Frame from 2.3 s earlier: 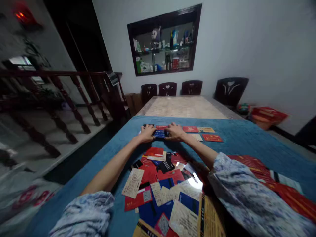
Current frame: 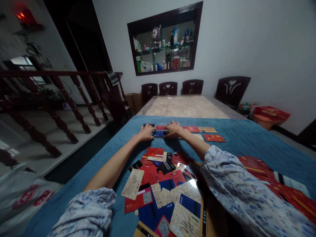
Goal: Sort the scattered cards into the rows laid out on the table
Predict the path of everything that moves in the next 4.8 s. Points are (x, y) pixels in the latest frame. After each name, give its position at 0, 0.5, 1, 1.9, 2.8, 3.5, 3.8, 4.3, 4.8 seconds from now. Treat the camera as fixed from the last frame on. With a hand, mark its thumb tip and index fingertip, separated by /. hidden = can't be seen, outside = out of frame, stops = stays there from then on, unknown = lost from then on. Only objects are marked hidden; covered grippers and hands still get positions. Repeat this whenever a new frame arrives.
red card with gold emblem: (155, 151) (155, 151) (155, 151) (154, 152) (153, 147) stops
left hand: (153, 139)/(157, 130) (151, 137)/(155, 134) (148, 142)/(150, 143) (146, 157)/(152, 151) (145, 147)/(149, 146) (145, 147)/(149, 142) (144, 148)/(149, 142) (144, 147)/(150, 140) (147, 148)/(150, 139)
right hand: (164, 137)/(166, 132) (165, 132)/(165, 133) (163, 141)/(163, 143) (159, 159)/(158, 153) (159, 146)/(157, 147) (162, 146)/(156, 141) (162, 148)/(155, 141) (162, 146)/(154, 138) (161, 147)/(155, 138)

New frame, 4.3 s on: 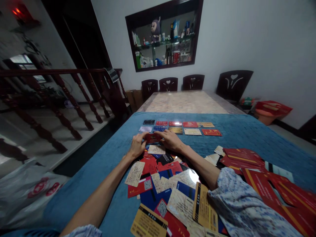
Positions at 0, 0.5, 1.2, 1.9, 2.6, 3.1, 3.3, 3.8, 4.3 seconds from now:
red card with gold emblem: (153, 138) (153, 139) (154, 139) (162, 137) (180, 129) (187, 125) (189, 124) stops
left hand: (145, 141)/(150, 135) (147, 142)/(151, 134) (149, 144)/(151, 134) (155, 143)/(158, 135) (174, 135)/(175, 130) (182, 130)/(183, 125) (184, 128)/(184, 124) stops
right hand: (162, 140)/(154, 133) (161, 142)/(155, 133) (160, 143)/(157, 132) (168, 144)/(167, 135) (187, 135)/(186, 131) (194, 130)/(192, 125) (197, 128)/(195, 124) (198, 126)/(194, 121) (197, 127)/(195, 125)

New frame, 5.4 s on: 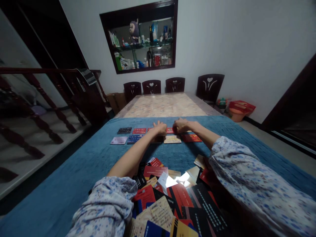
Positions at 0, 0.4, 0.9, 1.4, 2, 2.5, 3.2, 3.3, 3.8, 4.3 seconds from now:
beige printed card: (132, 168) (132, 168) (132, 168) (132, 168) (132, 168) (126, 168) (127, 169) (128, 170) (126, 166) (130, 160)
left hand: (163, 136)/(165, 133) (163, 135)/(165, 131) (158, 129)/(161, 130) (143, 137)/(146, 140) (122, 157)/(127, 159) (118, 170)/(122, 168) (119, 177)/(123, 172) (119, 177)/(123, 172) (118, 169)/(122, 170) (118, 161)/(120, 167)
right hand: (179, 132)/(176, 132) (179, 132)/(176, 131) (175, 127)/(173, 127) (164, 131)/(162, 134) (144, 151)/(142, 153) (131, 172)/(133, 164) (131, 178)/(134, 170) (132, 177)/(135, 171) (130, 168)/(134, 168) (134, 157)/(135, 158)

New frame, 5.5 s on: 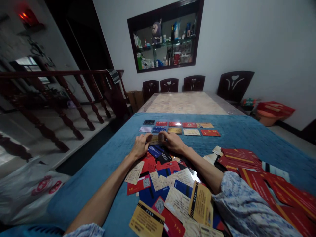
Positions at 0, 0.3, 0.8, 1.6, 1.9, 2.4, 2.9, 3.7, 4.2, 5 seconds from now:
beige printed card: (156, 140) (156, 140) (157, 139) (174, 137) (182, 135) (190, 132) (193, 130) stops
left hand: (148, 143)/(153, 137) (150, 144)/(153, 135) (152, 144)/(154, 134) (167, 143)/(171, 135) (174, 141)/(177, 137) (182, 137)/(184, 133) (185, 135)/(187, 131) (185, 135)/(184, 133) stops
right hand: (164, 142)/(159, 135) (163, 142)/(159, 135) (164, 141)/(160, 133) (181, 143)/(178, 135) (188, 142)/(186, 135) (196, 138)/(195, 133) (199, 135)/(198, 131) (200, 133)/(198, 133) (199, 133)/(196, 133) (199, 133)/(196, 131)

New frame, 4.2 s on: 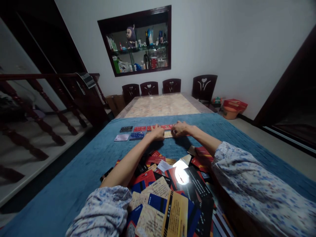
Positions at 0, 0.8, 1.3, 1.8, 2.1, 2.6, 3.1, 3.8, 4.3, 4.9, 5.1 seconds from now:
blue card with white lettering: (130, 164) (130, 164) (130, 164) (130, 164) (130, 164) (130, 164) (128, 164) (130, 162) (131, 155) (132, 150) (131, 149)
left hand: (161, 138)/(163, 137) (161, 138)/(163, 136) (159, 136)/(163, 133) (146, 141)/(150, 143) (135, 147)/(140, 148) (121, 159)/(130, 156) (122, 166)/(132, 157) (127, 162)/(133, 157) (125, 153)/(129, 155) (125, 153)/(129, 151) (125, 154)/(129, 152)
right hand: (175, 136)/(174, 136) (176, 136)/(174, 134) (171, 133)/(170, 132) (161, 136)/(159, 137) (153, 141)/(151, 142) (137, 157)/(134, 155) (132, 166)/(134, 160) (134, 171)/(134, 160) (139, 155)/(135, 155) (140, 151)/(138, 152) (138, 149)/(138, 148)

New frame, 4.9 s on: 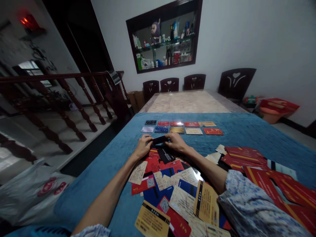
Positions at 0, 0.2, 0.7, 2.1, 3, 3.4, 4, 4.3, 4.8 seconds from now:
blue card with white lettering: (159, 140) (158, 139) (160, 140) (156, 140) (158, 140) (159, 138) (161, 131) (161, 128) (162, 128)
left hand: (151, 142)/(155, 141) (152, 143)/(155, 141) (150, 141)/(154, 136) (151, 145)/(153, 136) (152, 145)/(155, 136) (154, 143)/(157, 136) (156, 136)/(160, 129) (156, 133)/(160, 127) (156, 133)/(160, 128)
right hand: (165, 142)/(163, 143) (164, 140)/(163, 140) (162, 137)/(161, 136) (164, 144)/(160, 134) (162, 146)/(162, 137) (165, 144)/(165, 137) (167, 136)/(166, 129) (166, 133)/(167, 128) (166, 133)/(167, 129)

